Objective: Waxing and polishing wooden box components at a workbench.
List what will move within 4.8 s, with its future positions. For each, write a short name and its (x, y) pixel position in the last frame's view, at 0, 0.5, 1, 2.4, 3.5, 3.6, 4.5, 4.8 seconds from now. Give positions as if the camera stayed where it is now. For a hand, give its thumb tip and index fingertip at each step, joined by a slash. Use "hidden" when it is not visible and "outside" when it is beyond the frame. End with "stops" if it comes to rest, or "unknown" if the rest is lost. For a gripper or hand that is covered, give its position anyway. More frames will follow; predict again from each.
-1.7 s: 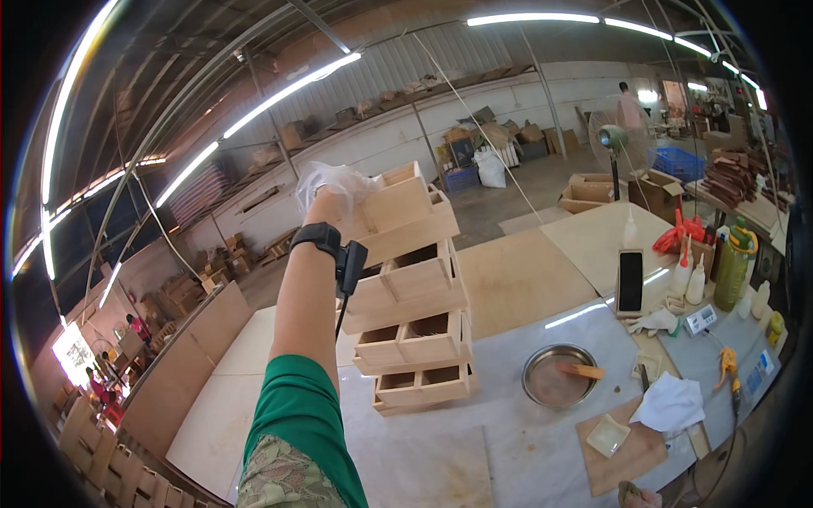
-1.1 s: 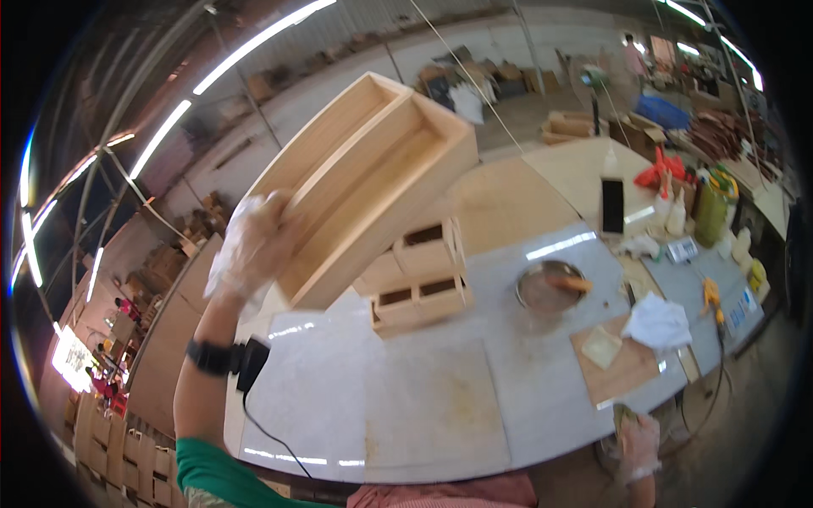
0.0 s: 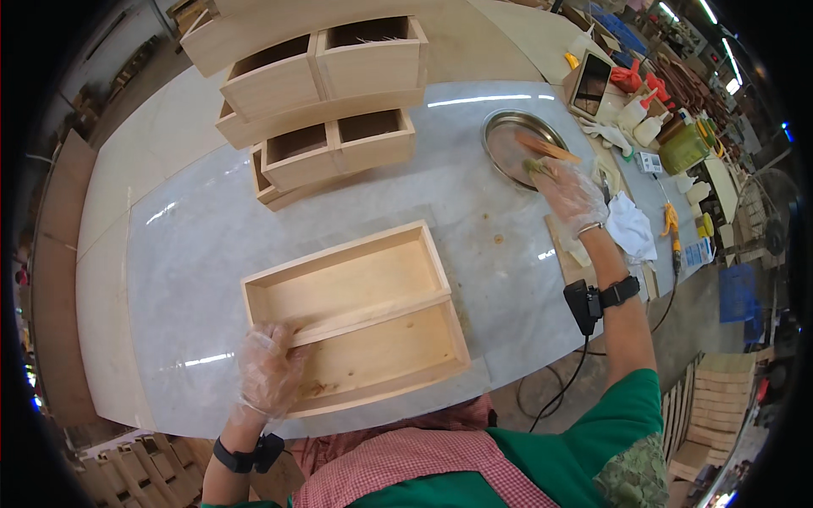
long open wooden box: (375, 356) (378, 358) (377, 358) (382, 352) (372, 357) (360, 360) (353, 374) (374, 362)
long open wooden box: (343, 282) (345, 284) (346, 284) (345, 286) (378, 266) (363, 268) (333, 286) (336, 287)
small green waxing cloth: (537, 168) (528, 168) (547, 166) (422, 216) (259, 266) (257, 267) (292, 350) (448, 262)
left hand: (303, 349)/(297, 332) (307, 350)/(296, 334) (306, 351)/(296, 336) (313, 348)/(302, 333) (323, 342)/(313, 324) (311, 350)/(293, 325) (288, 364)/(261, 317) (286, 364)/(284, 331)
right hand: (533, 170)/(540, 168) (526, 164)/(535, 170) (548, 184)/(547, 177) (430, 228)/(428, 208) (275, 272)/(276, 262) (267, 277)/(265, 267) (315, 366)/(302, 351) (449, 286)/(443, 271)

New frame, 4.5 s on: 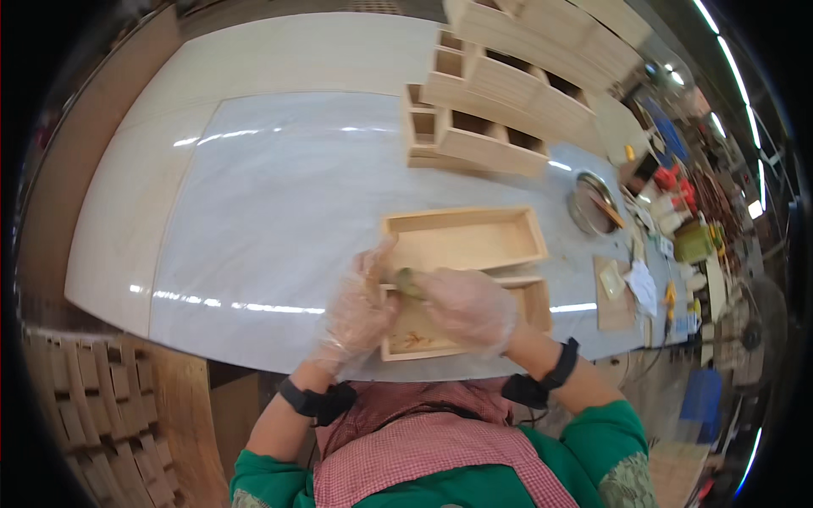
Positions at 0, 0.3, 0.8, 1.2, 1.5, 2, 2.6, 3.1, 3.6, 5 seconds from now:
long open wooden box: (445, 324) (465, 319) (462, 319) (458, 318) (457, 321) (468, 318) (467, 314) (466, 315) (462, 312) (456, 284)
small green waxing cloth: (408, 282) (533, 259) (526, 270) (523, 274) (507, 273) (396, 270) (388, 351) (486, 337) (561, 325) (555, 245)
left hand: (393, 295)/(387, 242) (390, 295)/(399, 264) (395, 297)/(386, 272) (391, 296)/(382, 270) (390, 298)/(382, 271) (415, 367)/(396, 280) (407, 348)/(401, 288) (407, 356)/(400, 291) (404, 356)/(391, 285) (401, 330)/(383, 280)
right hand: (425, 303)/(418, 285) (528, 278)/(528, 265) (532, 286)/(528, 272) (533, 291)/(530, 271) (527, 280)/(522, 262) (416, 292)/(408, 272) (408, 364)/(390, 344) (499, 355)/(490, 335) (566, 342)/(570, 322) (559, 259)/(557, 244)

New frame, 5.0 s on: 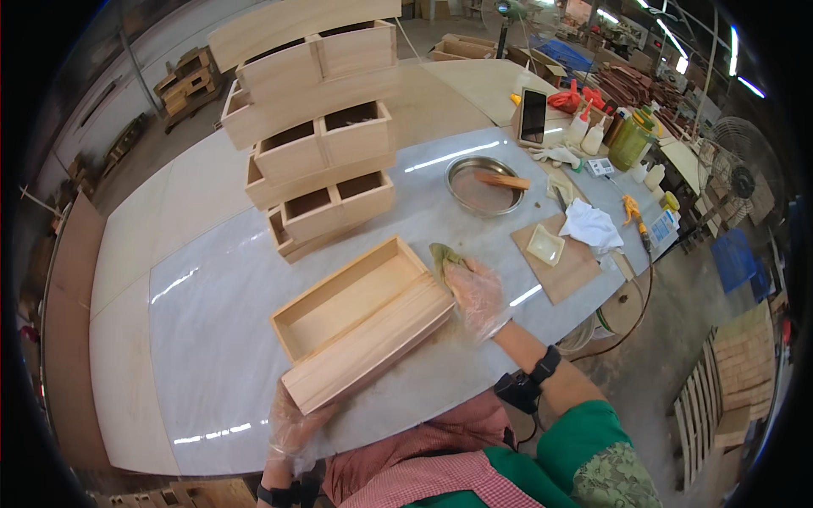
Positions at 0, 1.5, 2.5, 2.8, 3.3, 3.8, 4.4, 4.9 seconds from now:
long open wooden box: (370, 344) (374, 351) (381, 344) (382, 342) (385, 339) (382, 339) (345, 369) (382, 294)
small green waxing cloth: (445, 258) (401, 307) (367, 313) (366, 361) (337, 396) (380, 365) (450, 283) (351, 347)
left hand: (338, 405)/(306, 371) (355, 403)/(323, 375) (356, 399)/(327, 375) (355, 403)/(323, 371) (361, 402)/(328, 368) (357, 401)/(329, 375) (338, 424)/(286, 368) (405, 358)/(356, 297)
right hand: (456, 270)/(447, 256) (409, 328)/(404, 317) (385, 333)/(376, 321) (385, 372)/(368, 355) (370, 401)/(341, 385) (421, 366)/(397, 343) (463, 307)/(455, 279) (399, 352)/(393, 329)

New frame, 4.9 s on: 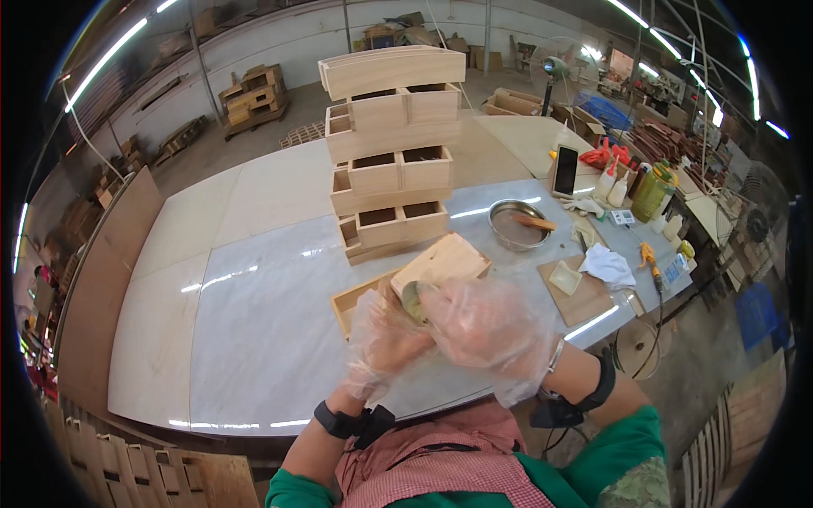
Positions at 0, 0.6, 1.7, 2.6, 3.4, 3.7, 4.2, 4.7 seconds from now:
long open wooden box: (438, 273) (445, 283) (448, 277) (447, 274) (439, 280) (444, 328) (435, 337) (431, 342)
small green waxing cloth: (414, 300) (457, 221) (481, 209) (454, 300) (543, 268) (495, 286) (389, 363) (422, 329)
left hand: (448, 322)/(418, 275) (452, 312)/(432, 271) (447, 312)/(424, 271) (455, 308)/(429, 270) (446, 333)/(412, 297) (447, 349)/(424, 309) (409, 405)/(384, 364) (406, 400)/(390, 369)
right hand: (447, 306)/(445, 292) (458, 236)/(451, 230) (487, 218)/(479, 208) (475, 315)/(463, 292) (548, 280)/(547, 263) (505, 294)/(504, 283) (418, 368)/(409, 358) (438, 343)/(435, 333)

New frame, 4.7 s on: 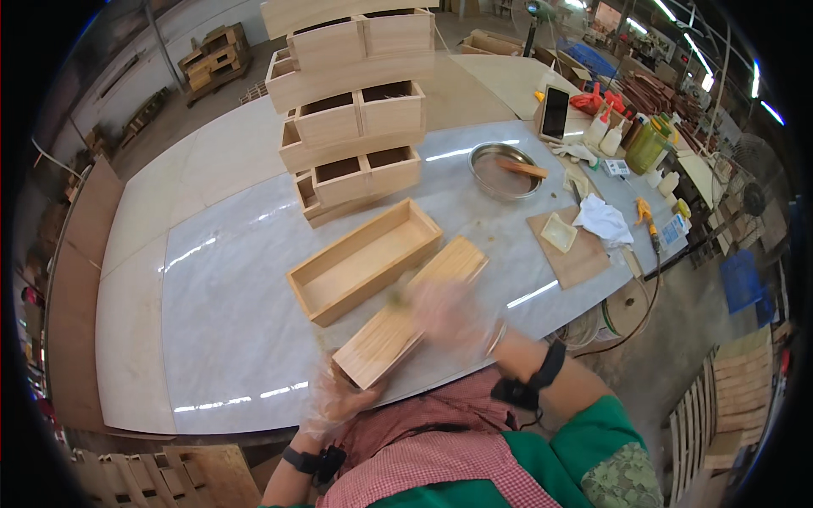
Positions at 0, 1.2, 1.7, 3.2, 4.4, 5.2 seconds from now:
long open wooden box: (410, 314) (414, 310) (416, 310) (393, 317) (413, 215) (434, 223)
small green waxing cloth: (399, 298) (371, 368) (363, 367) (500, 251) (375, 257) (452, 149)
left hand: (387, 384)/(367, 348) (386, 382)/(362, 345) (388, 377)/(367, 347) (376, 380)/(337, 321) (439, 282)/(403, 223) (461, 265)/(428, 215)
right hand: (419, 315)/(415, 303) (402, 372)/(386, 359) (393, 374)/(381, 361) (503, 270)/(499, 242) (422, 250)/(402, 232) (457, 175)/(443, 154)

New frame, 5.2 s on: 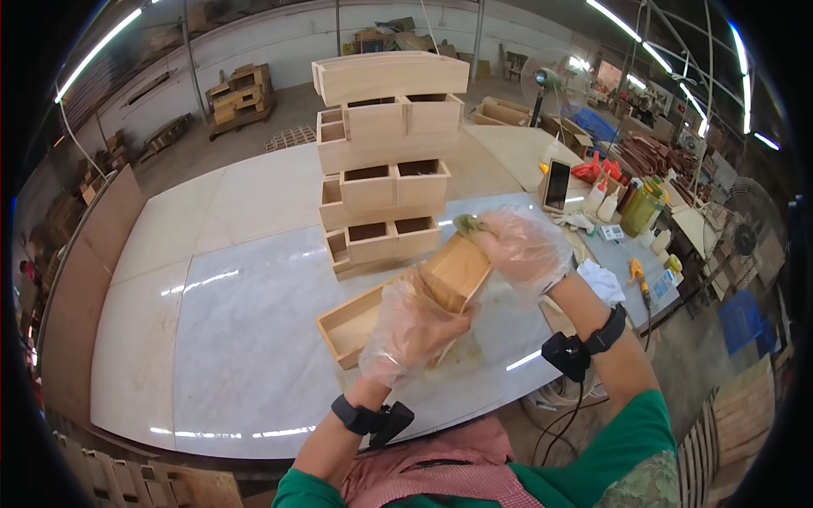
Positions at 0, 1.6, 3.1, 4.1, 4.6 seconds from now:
long open wooden box: (451, 286) (447, 281) (430, 353) (412, 399) (429, 370)
small green waxing cloth: (467, 226) (453, 282) (512, 329) (480, 373) (378, 397)
left hand: (471, 319)/(446, 279) (458, 316)/(430, 281) (431, 393)/(396, 349) (355, 454)/(318, 415) (401, 418)/(370, 374)
right hand: (470, 248)/(460, 230) (479, 292)/(478, 283) (518, 335)/(515, 328) (491, 379)/(486, 363) (411, 398)/(401, 380)

